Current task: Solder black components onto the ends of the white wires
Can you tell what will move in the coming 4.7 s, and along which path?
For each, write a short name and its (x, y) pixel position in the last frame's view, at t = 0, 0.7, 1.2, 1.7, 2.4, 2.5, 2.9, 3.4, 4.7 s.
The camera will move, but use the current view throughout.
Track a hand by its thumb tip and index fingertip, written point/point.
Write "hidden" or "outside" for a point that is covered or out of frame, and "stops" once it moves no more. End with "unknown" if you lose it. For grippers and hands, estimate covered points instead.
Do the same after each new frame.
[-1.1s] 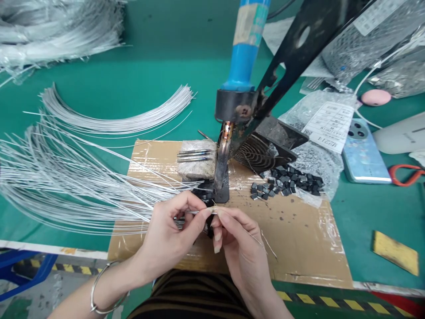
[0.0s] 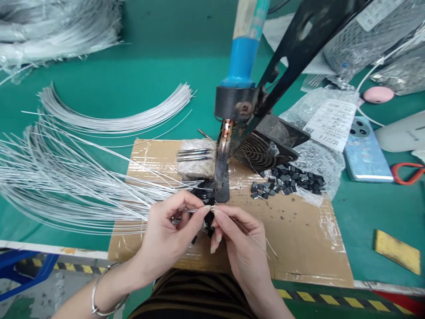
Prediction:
small black component: hidden hidden hidden hidden (254, 193) (253, 194) (253, 202) (235, 210) (219, 207)
thin solder wire: (249, 233) (251, 228) (250, 231) (250, 233) (293, 237) (293, 238) (288, 242) (276, 233) (259, 229)
right hand: (217, 213)/(212, 212) (219, 215)/(215, 223) (221, 213)/(215, 218) (221, 212)/(215, 217) (258, 197)/(254, 196) (256, 198)/(254, 198) (259, 203)/(257, 203) (236, 207)/(235, 206) (245, 211)/(226, 196)

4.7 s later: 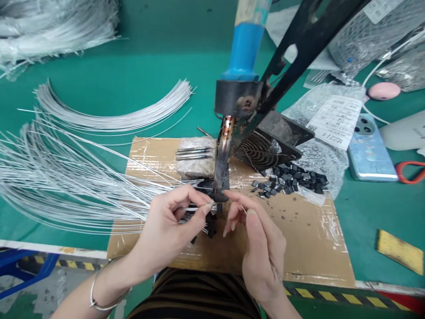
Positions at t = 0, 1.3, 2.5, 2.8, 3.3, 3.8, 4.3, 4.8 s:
small set of white wires: (191, 209) (190, 194) (191, 196) stops
small black component: (219, 207) (220, 194) stops
thin solder wire: (260, 230) (254, 236) (253, 236) (252, 237) (251, 238) (250, 239) stops
left hand: (213, 208)/(210, 216) (212, 193)/(211, 199) (211, 194)/(209, 199) stops
right hand: (245, 211)/(226, 196) (232, 211)/(239, 227) (231, 212)/(238, 229) (230, 211)/(235, 228) (229, 213)/(234, 229) (228, 213)/(233, 228) (227, 215)/(230, 229) (226, 213)/(229, 227)

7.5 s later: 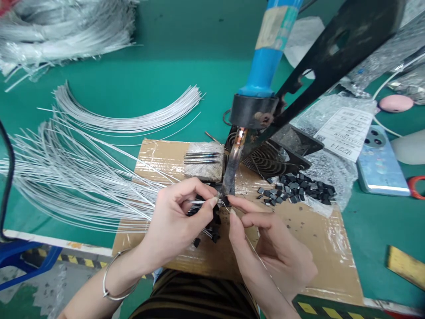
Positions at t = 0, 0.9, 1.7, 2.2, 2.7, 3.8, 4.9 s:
right hand: (231, 218)/(234, 230) (232, 216)/(233, 227) (233, 216)/(232, 226) (233, 215)/(232, 225) (232, 215)/(232, 223) (233, 215)/(231, 225) (231, 214)/(230, 220)

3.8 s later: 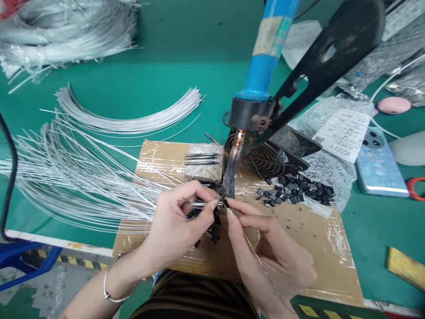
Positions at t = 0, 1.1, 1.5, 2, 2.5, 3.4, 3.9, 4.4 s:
thin solder wire: (252, 251) (254, 250) (255, 250) (256, 251) (279, 240) (255, 247) stops
right hand: (232, 215)/(231, 225) (231, 215)/(229, 220) (230, 215)/(230, 220) (229, 215)/(230, 225) (270, 215)/(250, 209) (236, 219)/(239, 232) stops

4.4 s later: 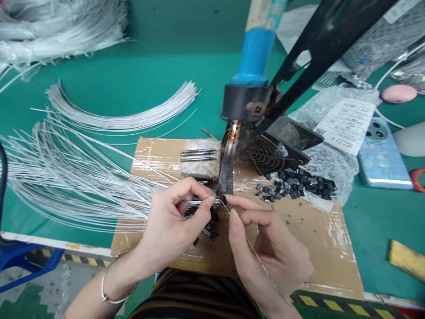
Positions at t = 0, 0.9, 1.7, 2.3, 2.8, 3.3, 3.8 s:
bundle of white wires with black ends: (97, 181) (97, 181) (97, 181) (97, 181) (93, 187) (89, 206) (56, 257)
small set of white wires: (195, 203) (193, 205) (191, 233) (193, 228) hidden hidden hidden
small black component: (223, 200) (222, 204) (220, 232) (221, 233) hidden hidden hidden
thin solder wire: (252, 247) (260, 244) (254, 255) (255, 258) hidden hidden hidden
left hand: (211, 203)/(210, 210) (212, 203)/(209, 212) (204, 232)/(206, 240) (192, 234)/(200, 230) (161, 216)/(166, 190) (149, 222)/(160, 217) (129, 266)/(119, 279)
right hand: (231, 218)/(234, 228) (241, 214)/(243, 221) (222, 223)/(222, 246) (223, 223)/(223, 245) (230, 222)/(220, 226) (294, 265)/(257, 250) outside/(230, 272)

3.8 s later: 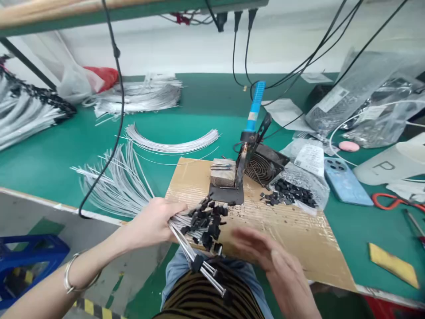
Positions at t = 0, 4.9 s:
right hand: (270, 259)/(246, 227) (209, 239)/(203, 239)

